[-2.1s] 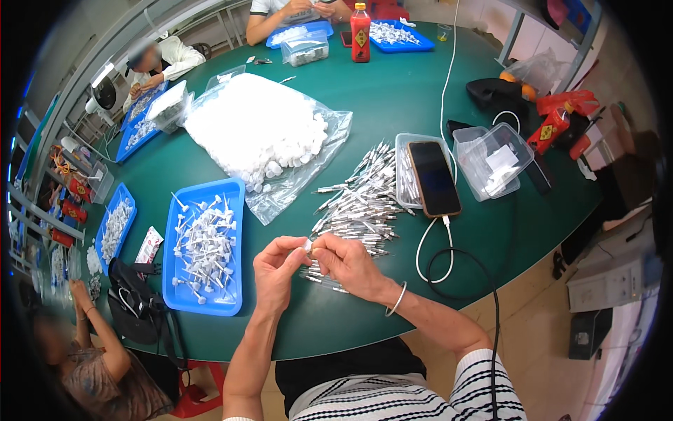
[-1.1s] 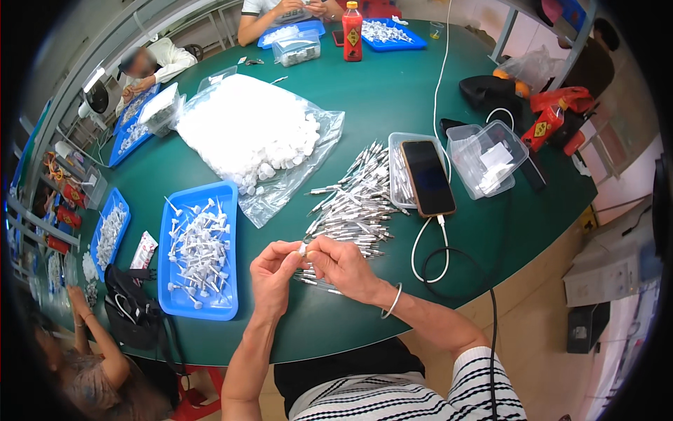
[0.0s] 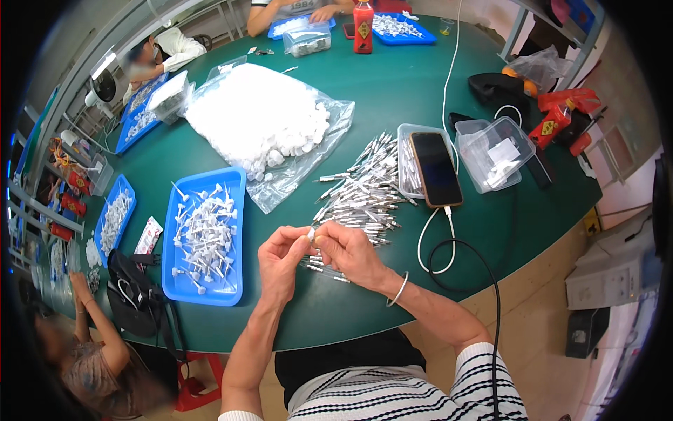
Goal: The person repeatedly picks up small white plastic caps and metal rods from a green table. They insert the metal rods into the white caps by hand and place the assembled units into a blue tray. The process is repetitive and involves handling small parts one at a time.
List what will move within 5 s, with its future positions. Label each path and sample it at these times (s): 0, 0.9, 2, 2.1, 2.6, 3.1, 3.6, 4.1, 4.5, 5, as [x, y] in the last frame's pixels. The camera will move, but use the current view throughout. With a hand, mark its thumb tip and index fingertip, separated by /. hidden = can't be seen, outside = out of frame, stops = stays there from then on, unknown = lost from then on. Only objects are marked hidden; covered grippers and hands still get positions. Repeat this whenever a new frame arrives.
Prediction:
white plastic cap with metal rod: [311, 234] [316, 230] [313, 237] [313, 237] [315, 237] [315, 235] [314, 239] [267, 229] hidden hidden
left hand: [307, 240]/[309, 233] [308, 236]/[306, 225] [302, 235]/[301, 236] [302, 234]/[301, 236] [306, 234]/[301, 239] [308, 233]/[306, 232] [304, 234]/[311, 244] [253, 226]/[258, 235] [173, 238]/[170, 244] [264, 174]/[263, 172]
right hand: [318, 239]/[322, 250] [324, 237]/[324, 228] [322, 243]/[323, 233] [322, 243]/[322, 233] [322, 245]/[323, 238] [322, 244]/[324, 236] [320, 249]/[322, 239] [337, 222]/[335, 212] [328, 190]/[327, 188] [313, 175]/[312, 172]

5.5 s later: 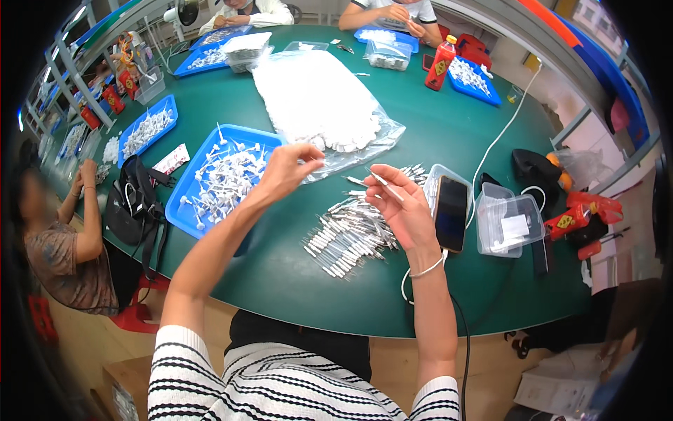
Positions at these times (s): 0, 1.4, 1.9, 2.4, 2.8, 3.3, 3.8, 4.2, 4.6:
small white plastic cap: hidden hidden [321, 212] [317, 214] [307, 211] [316, 212] [318, 213] [324, 219] [324, 219]
thin metal rod: [387, 187] [344, 211] [344, 213] [343, 213] [344, 214] [339, 218] [356, 213] [351, 217] [349, 217]
left hand: [318, 167]/[318, 160] [319, 211]/[321, 209] [318, 210]/[321, 210] [314, 206]/[318, 209] [307, 203]/[314, 203] [311, 211]/[321, 207] [310, 211]/[324, 206] [315, 214]/[328, 210] [316, 213]/[327, 211]
right hand: [382, 183]/[372, 170] [336, 211]/[334, 204] [336, 214]/[334, 204] [336, 214]/[333, 204] [335, 217]/[334, 208] [331, 218]/[327, 212] [344, 213]/[343, 208] [336, 217]/[338, 216] [334, 217]/[337, 215]

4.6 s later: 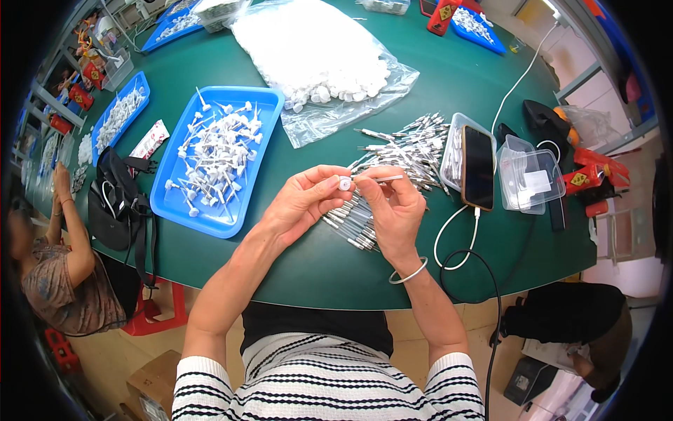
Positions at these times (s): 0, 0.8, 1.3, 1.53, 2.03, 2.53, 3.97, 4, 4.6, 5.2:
thin metal rod: [380, 180] [372, 183] [369, 184] [367, 185] [365, 182] [363, 183] [355, 187] [356, 188] [354, 191] hidden
left hand: [334, 177]/[347, 172] [334, 176]/[347, 176] [334, 176]/[347, 176] [334, 177]/[347, 177] [334, 177]/[347, 179] [335, 178]/[346, 181] [339, 191]/[343, 173] [340, 192]/[343, 174] [337, 193]/[339, 182] [343, 201]/[341, 179]
right hand: [361, 181]/[363, 178] [354, 184]/[358, 179] [353, 185]/[358, 180] [352, 186]/[359, 181] [351, 185]/[358, 181] [351, 186]/[358, 183] [362, 192]/[363, 190] [362, 192]/[363, 190] [356, 197]/[355, 196] [355, 197]/[357, 191]

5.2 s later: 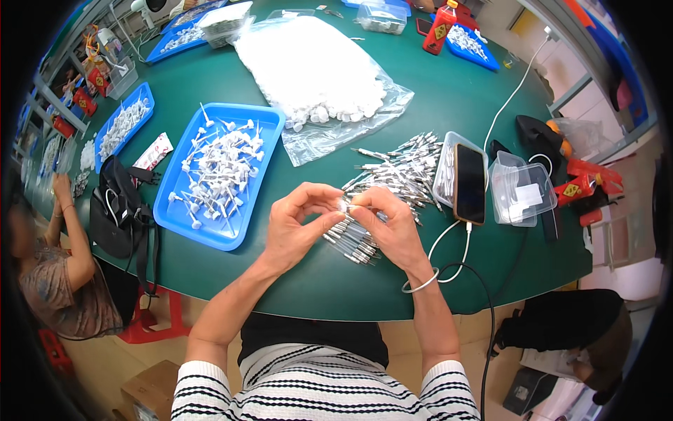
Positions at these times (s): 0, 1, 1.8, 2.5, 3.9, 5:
left hand: [341, 217]/[339, 196] [341, 208]/[340, 194] [336, 203]/[333, 207] [334, 211]/[332, 212] [332, 213]/[330, 207] [328, 212]/[327, 208]
right hand: [352, 214]/[354, 208] [352, 208]/[348, 202] [348, 212]/[351, 200] [343, 220]/[340, 212] [347, 219]/[350, 211] [346, 218]/[349, 210]

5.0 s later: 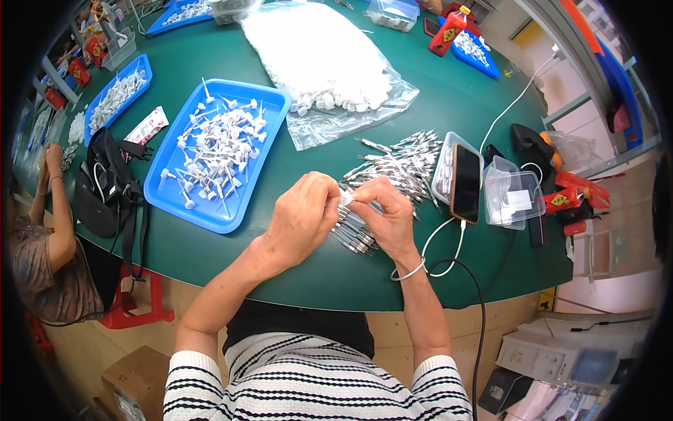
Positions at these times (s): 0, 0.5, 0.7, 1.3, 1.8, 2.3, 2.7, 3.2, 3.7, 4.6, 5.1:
small white plastic cap: [346, 198] [356, 187] [349, 190] stops
thin metal rod: hidden hidden hidden [359, 197] [359, 198] [361, 197] [362, 196] [367, 195] [367, 196] [372, 193] [373, 192]
left hand: [334, 199]/[334, 194] [328, 188]/[346, 162] [334, 200]/[355, 177] [338, 183]/[343, 178] [335, 185]/[342, 180] [336, 184]/[342, 181] [336, 183]/[341, 180] [342, 188]/[346, 180] [341, 188]/[344, 179] [342, 188]/[348, 176] [344, 190]/[349, 176]
right hand: [349, 206]/[353, 199] [356, 201]/[356, 198] [354, 203]/[351, 202] [349, 200]/[360, 187] [352, 201]/[360, 191] [353, 200]/[360, 191] [353, 199]/[360, 190] [354, 198]/[359, 190] [354, 197]/[359, 190] [360, 196]/[360, 187] [360, 196]/[361, 186]

